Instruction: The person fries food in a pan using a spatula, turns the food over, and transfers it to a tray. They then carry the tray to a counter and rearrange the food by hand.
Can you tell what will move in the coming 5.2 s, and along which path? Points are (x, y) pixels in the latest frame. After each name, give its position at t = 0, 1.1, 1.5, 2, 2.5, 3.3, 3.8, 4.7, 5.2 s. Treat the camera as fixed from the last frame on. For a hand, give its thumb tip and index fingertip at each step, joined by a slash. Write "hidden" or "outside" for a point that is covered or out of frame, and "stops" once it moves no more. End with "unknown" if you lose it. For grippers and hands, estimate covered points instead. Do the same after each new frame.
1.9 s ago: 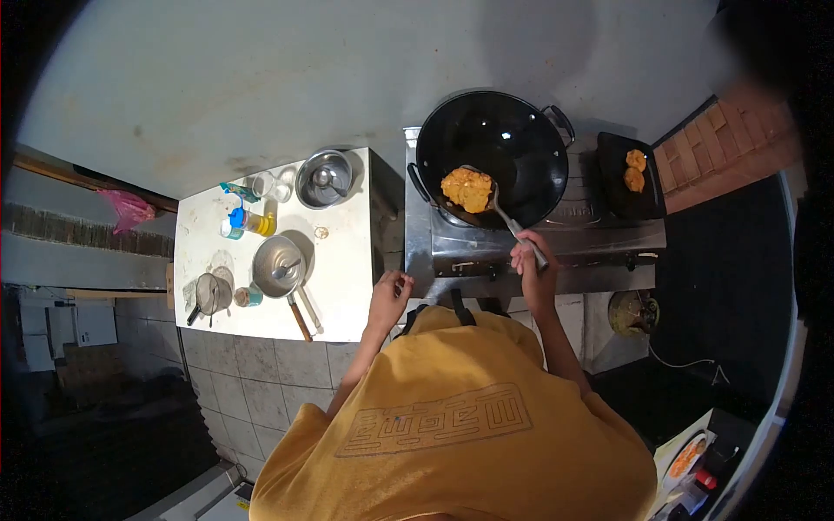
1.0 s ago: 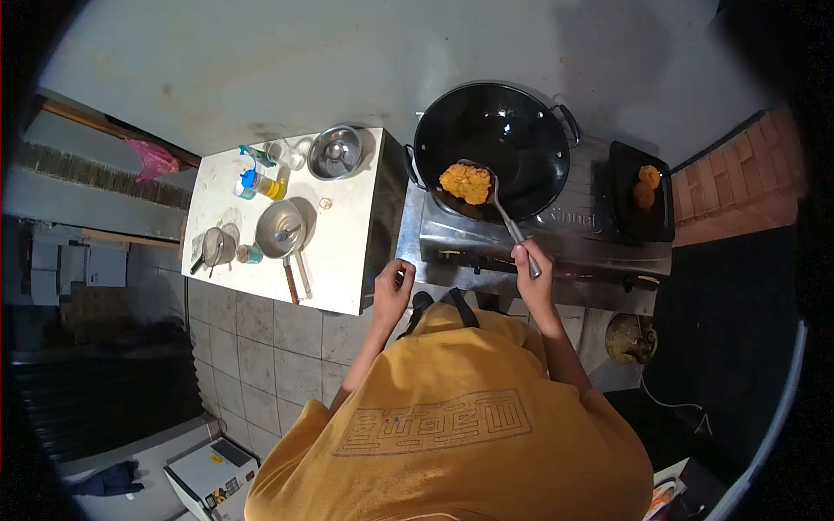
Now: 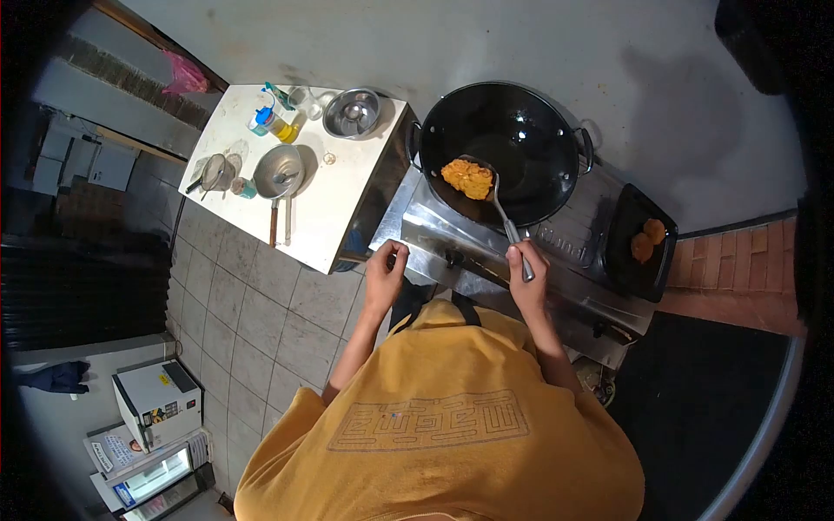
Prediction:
metal spatula with grey handle: (502, 214) (500, 217) (507, 220) (514, 215) (508, 217) (518, 220) (504, 212) (499, 213) (507, 219)
large golden fritter: (468, 178) (466, 180) (480, 177) (508, 178) (503, 179) (485, 176) (464, 179) (458, 178) (467, 186)
left hand: (406, 248)/(404, 256) (414, 246)/(407, 230) (427, 253)/(415, 231) (435, 263)/(429, 236) (440, 279)/(439, 260) (420, 249)/(410, 225) (416, 241)/(405, 217) (423, 251)/(410, 220) (419, 258)/(406, 221)
right hand: (511, 249)/(514, 253) (510, 251)/(513, 254) (508, 257)/(511, 258) (507, 264)/(515, 258) (503, 271)/(513, 261) (524, 249)/(525, 250) (525, 238)/(519, 253) (523, 239)/(516, 256) (531, 251)/(528, 264)

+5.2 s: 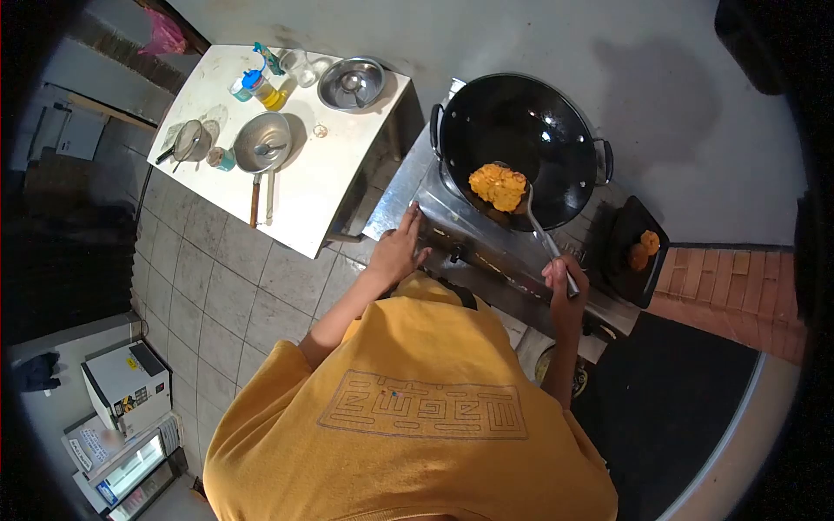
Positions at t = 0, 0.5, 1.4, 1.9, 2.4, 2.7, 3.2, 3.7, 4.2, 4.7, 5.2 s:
right hand: (560, 263)/(552, 274) (556, 255)/(547, 270) (555, 258)/(549, 273) (556, 245)/(546, 261) (581, 252)/(573, 268) (580, 251)/(574, 264) (558, 253)/(550, 266) (543, 255)/(533, 268) stops

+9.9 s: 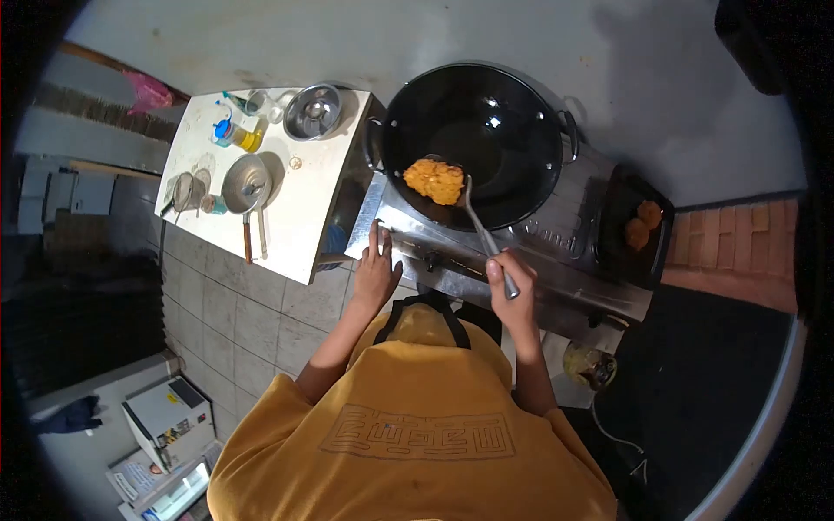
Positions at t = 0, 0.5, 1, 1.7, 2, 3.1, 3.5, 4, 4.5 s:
metal spatula with grey handle: (476, 221) (483, 221) (483, 217) (493, 230) (486, 231) (505, 212) (493, 215) (482, 214) (485, 214)
large golden fritter: (434, 181) (470, 174) (474, 174) (480, 187) (473, 189) (479, 174) (444, 185) (429, 187) (430, 186)
left hand: (399, 266)/(386, 232) (413, 263)/(405, 232) (400, 278)/(387, 252) (411, 263)/(399, 249) (406, 270)/(409, 254) (417, 257)/(397, 227) (409, 261)/(385, 229) stops
right hand: (490, 263)/(492, 265) (479, 275)/(489, 272) (484, 278)/(492, 269) (506, 288)/(508, 287) (498, 288)/(502, 283) (511, 260)/(517, 258) (519, 242)/(519, 259) (529, 223)/(520, 245) (540, 222)/(531, 241)

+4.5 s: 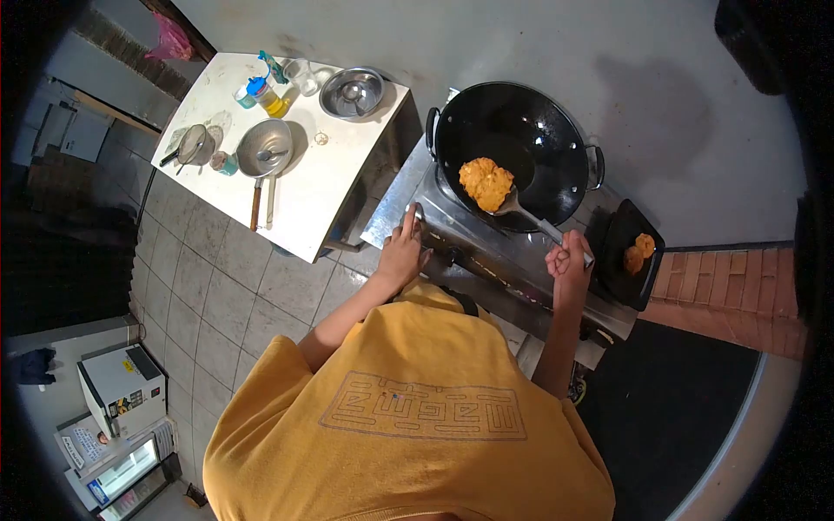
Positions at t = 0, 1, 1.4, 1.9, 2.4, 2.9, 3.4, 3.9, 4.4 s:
metal spatula with grey handle: (530, 216) (556, 219) (534, 219) (532, 221) (539, 222) (541, 223) (540, 221) stops
large golden fritter: (486, 182) (513, 179) (487, 186) stops
right hand: (576, 230)/(565, 245) (602, 239)/(590, 250) (580, 235)/(565, 249) (571, 244)/(560, 261) (572, 252)/(563, 267) (573, 255)/(562, 267) (572, 254)/(562, 267) (572, 251)/(562, 267) (568, 248)/(557, 263)

